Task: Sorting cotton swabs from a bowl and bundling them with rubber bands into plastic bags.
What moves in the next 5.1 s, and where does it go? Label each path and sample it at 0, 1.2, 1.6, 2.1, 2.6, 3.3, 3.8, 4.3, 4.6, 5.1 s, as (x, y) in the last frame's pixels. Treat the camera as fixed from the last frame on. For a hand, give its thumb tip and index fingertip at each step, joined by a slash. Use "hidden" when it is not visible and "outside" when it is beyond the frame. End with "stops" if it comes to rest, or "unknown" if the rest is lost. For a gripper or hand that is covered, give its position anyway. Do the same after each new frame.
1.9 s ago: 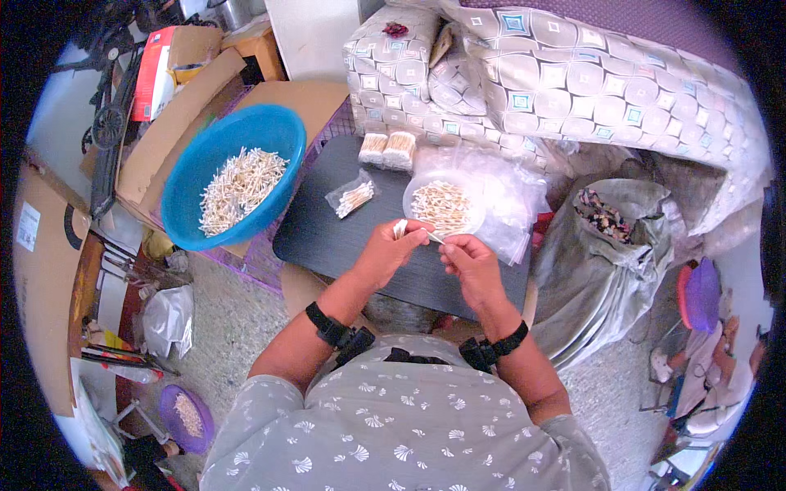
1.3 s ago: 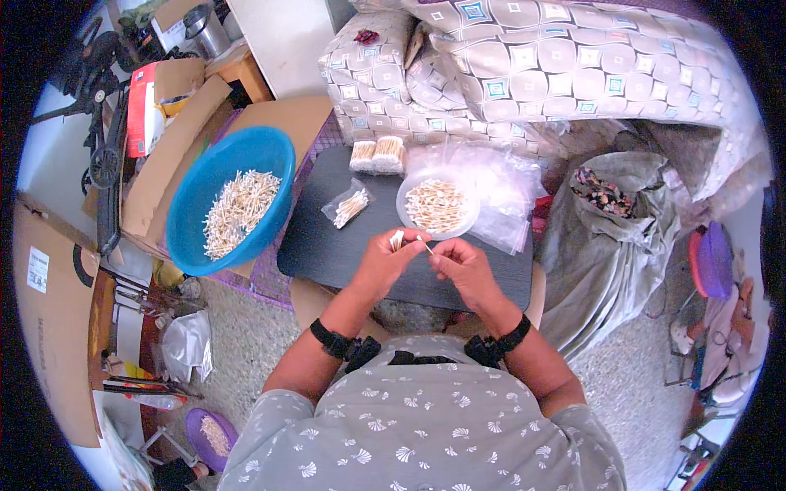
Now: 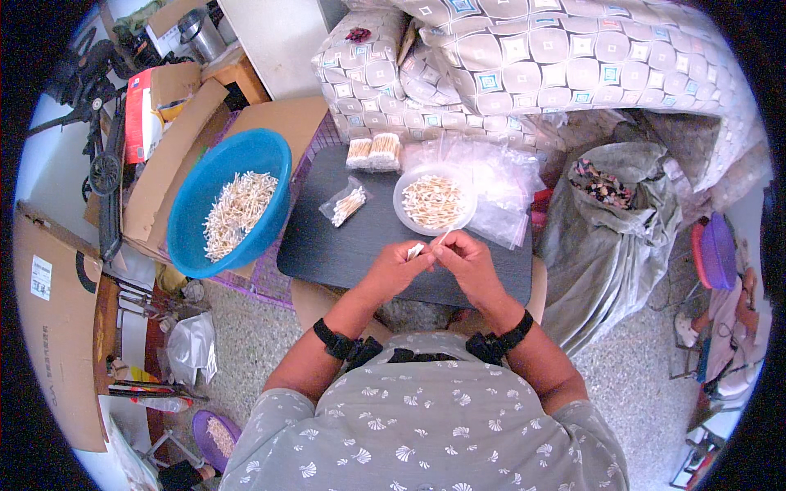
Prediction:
small bunch of cotton swabs: (415, 250) (401, 239) (408, 239) (402, 234) (385, 226) (391, 238) (389, 238) (377, 224) (397, 228) (393, 232)
single cotton swab: (443, 237) (421, 250) (424, 253) (419, 254) hidden hidden hidden hidden hidden hidden
single cotton swab: hidden hidden hidden hidden hidden hidden (451, 193) (443, 227) (427, 248) (422, 254)
left hand: (431, 255)/(431, 262) (421, 242)/(429, 249) (421, 242)/(430, 251) (417, 235)/(424, 253) (392, 228)/(396, 234) (391, 240)/(392, 237) (390, 239)/(392, 235) (389, 224)/(395, 220) (413, 228)/(427, 226) (414, 234)/(423, 236)
right hand: (437, 249)/(435, 250) (427, 265)/(433, 262) (426, 266)/(431, 264) (425, 269)/(431, 262) (444, 242)/(445, 235) (449, 207)/(447, 203) (444, 196)/(441, 191) (442, 216)/(439, 217) (428, 239)/(422, 241) (427, 256)/(421, 259)

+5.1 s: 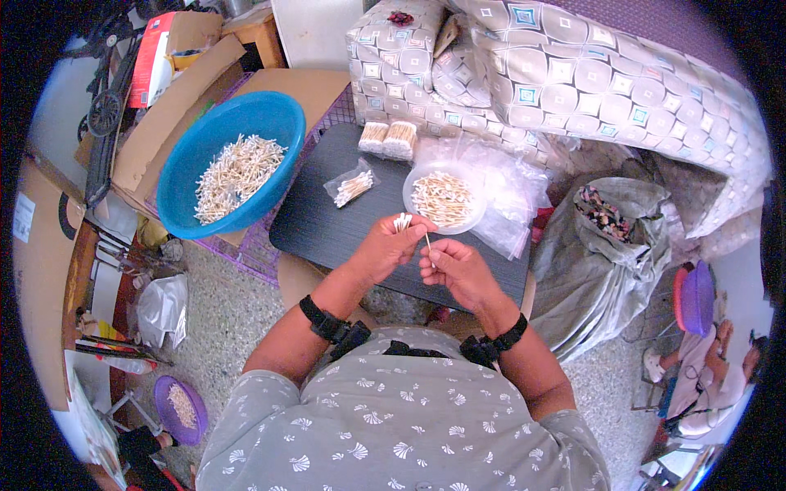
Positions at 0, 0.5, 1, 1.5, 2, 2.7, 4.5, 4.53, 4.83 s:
small bunch of cotton swabs: (403, 222) (412, 230) (409, 227) (419, 239) (412, 228) (418, 230) (426, 257) stops
single cotton swab: (429, 249) (433, 249) (436, 240) (446, 233) (428, 253) (432, 251) hidden hidden hidden
left hand: (424, 228)/(432, 232) (435, 238)/(440, 244) (428, 230)/(436, 240) (438, 250)/(441, 252) (433, 234)/(439, 242) (434, 235)/(440, 247) (433, 281)/(440, 273) (433, 282)/(441, 273) (432, 278)/(442, 266)
right hand: (433, 252)/(425, 254) (434, 252)/(431, 254) (445, 245)/(442, 249) (445, 238)/(442, 242) (430, 257)/(426, 256) (431, 257)/(435, 250) (422, 269)/(418, 234) (424, 268)/(420, 232) (424, 271)/(417, 239)

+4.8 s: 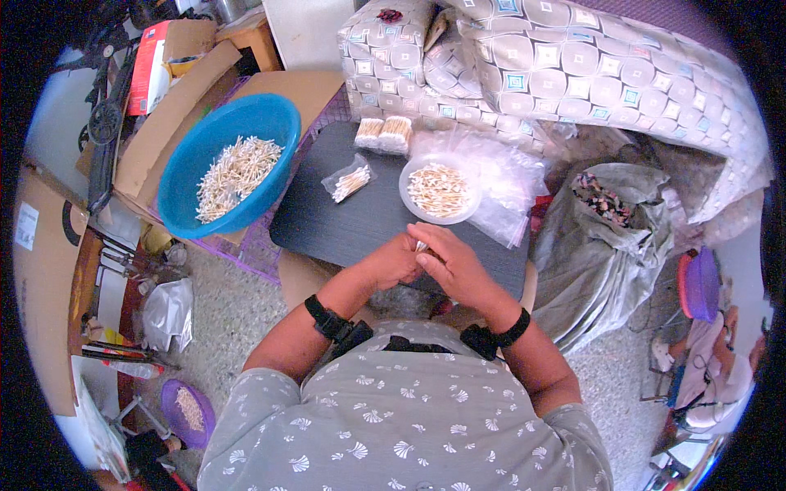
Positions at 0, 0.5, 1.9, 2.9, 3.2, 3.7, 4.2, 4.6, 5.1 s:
small bunch of cotton swabs: (420, 245) (425, 245) (443, 257) (443, 257) (439, 257) (423, 248) (392, 199) (386, 206) (389, 207)
small clear bag partly filled with swabs: (350, 180) (350, 180) (350, 180) (364, 212) (361, 215) (364, 214) (371, 211) stops
left hand: (430, 269)/(440, 257) (433, 253)/(433, 230) (342, 176)/(337, 164) (367, 199)/(380, 194) (366, 202)/(371, 201) (364, 210)/(366, 208) (360, 210)/(361, 205) (362, 211)/(365, 206) (367, 209)/(369, 204)
right hand: (421, 260)/(413, 229) (426, 260)/(430, 238) (456, 254)/(453, 253) (457, 254)/(455, 254) (455, 254)/(453, 254) (438, 247)/(436, 245) (405, 204)/(404, 200) (400, 210)/(400, 205) (395, 209)/(395, 203)

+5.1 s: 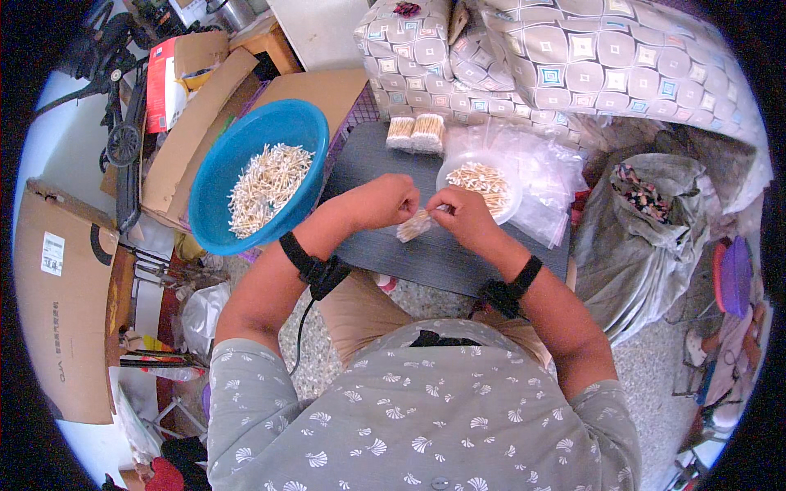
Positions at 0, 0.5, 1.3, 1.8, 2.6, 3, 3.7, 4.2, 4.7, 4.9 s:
small clear bag partly filled with swabs: (414, 225) (407, 229) (404, 229) (402, 230) (387, 210) (391, 206) hidden hidden hidden (396, 199)
single cotton swab: hidden hidden hidden hidden hidden hidden hidden hidden (449, 166) (459, 181)
left hand: (405, 215)/(406, 210) (407, 216)/(408, 210) (404, 217)/(405, 211) (400, 215)/(400, 209) (400, 179)/(392, 182) (401, 178)/(401, 177) (465, 184)/(459, 177) (464, 183)/(466, 176) (458, 168)/(461, 165) (462, 182)/(467, 183)
right hand: (434, 214)/(433, 208) (423, 217)/(423, 209) (430, 230)/(423, 208) (428, 237)/(423, 212) (495, 262)/(491, 252) (506, 260)/(505, 242) (505, 261)/(505, 243) (504, 261)/(505, 243) (505, 260)/(505, 243) (507, 256)/(507, 243)

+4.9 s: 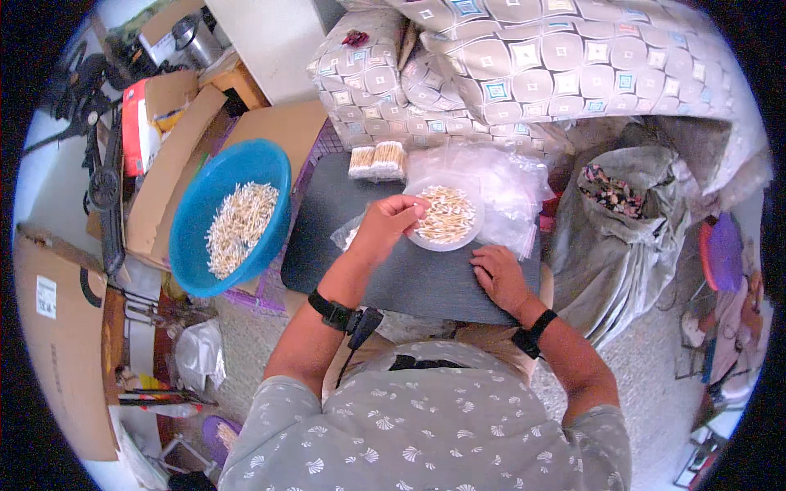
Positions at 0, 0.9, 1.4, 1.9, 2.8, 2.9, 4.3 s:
empty clear plastic bag: hidden (477, 270) (477, 270) (477, 270) (484, 260) (487, 258) (463, 227)
single cotton swab: (418, 206) (443, 250) (441, 260) (438, 272) (392, 249) stops
left hand: (420, 208)/(426, 208) (438, 250)/(444, 244) (440, 258)/(445, 259) (438, 268)/(446, 269) (395, 247)/(399, 253) (394, 247)/(397, 252) (396, 253)/(395, 251)
right hand: (476, 273)/(475, 260) (451, 265)/(451, 266) (441, 277)/(449, 276) (442, 286)/(441, 289) (499, 276)/(498, 273) (504, 273)/(502, 270) (480, 220)/(477, 207)

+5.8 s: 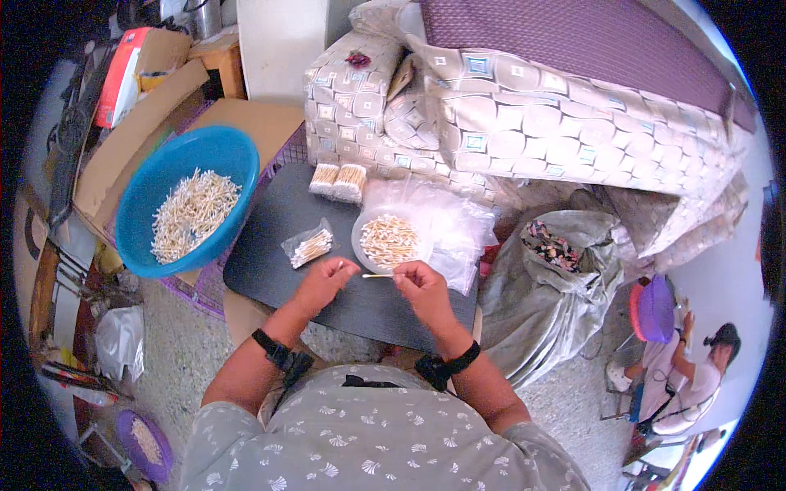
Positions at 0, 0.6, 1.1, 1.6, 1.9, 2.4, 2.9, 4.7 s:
single cotton swab: (343, 265) (335, 278) (343, 275) (344, 290) (345, 291) (351, 279) (351, 281) (342, 259)
single cotton swab: (379, 276) (365, 285) (377, 281) (382, 289) (382, 285) (376, 292) (373, 284) hidden
left hand: (353, 270)/(354, 270) (359, 288)/(364, 279) (373, 283)/(379, 274) (365, 297)/(366, 297) (368, 298)/(366, 298) (373, 282)/(384, 285) (376, 285)/(384, 289) (342, 260)/(342, 259)
right hand: (397, 277)/(397, 274) (376, 297)/(374, 293) (388, 292)/(389, 289) (386, 293)/(388, 290) (380, 301)/(380, 298) (378, 306)/(381, 305) (379, 303)/(381, 298) (411, 274)/(413, 265)

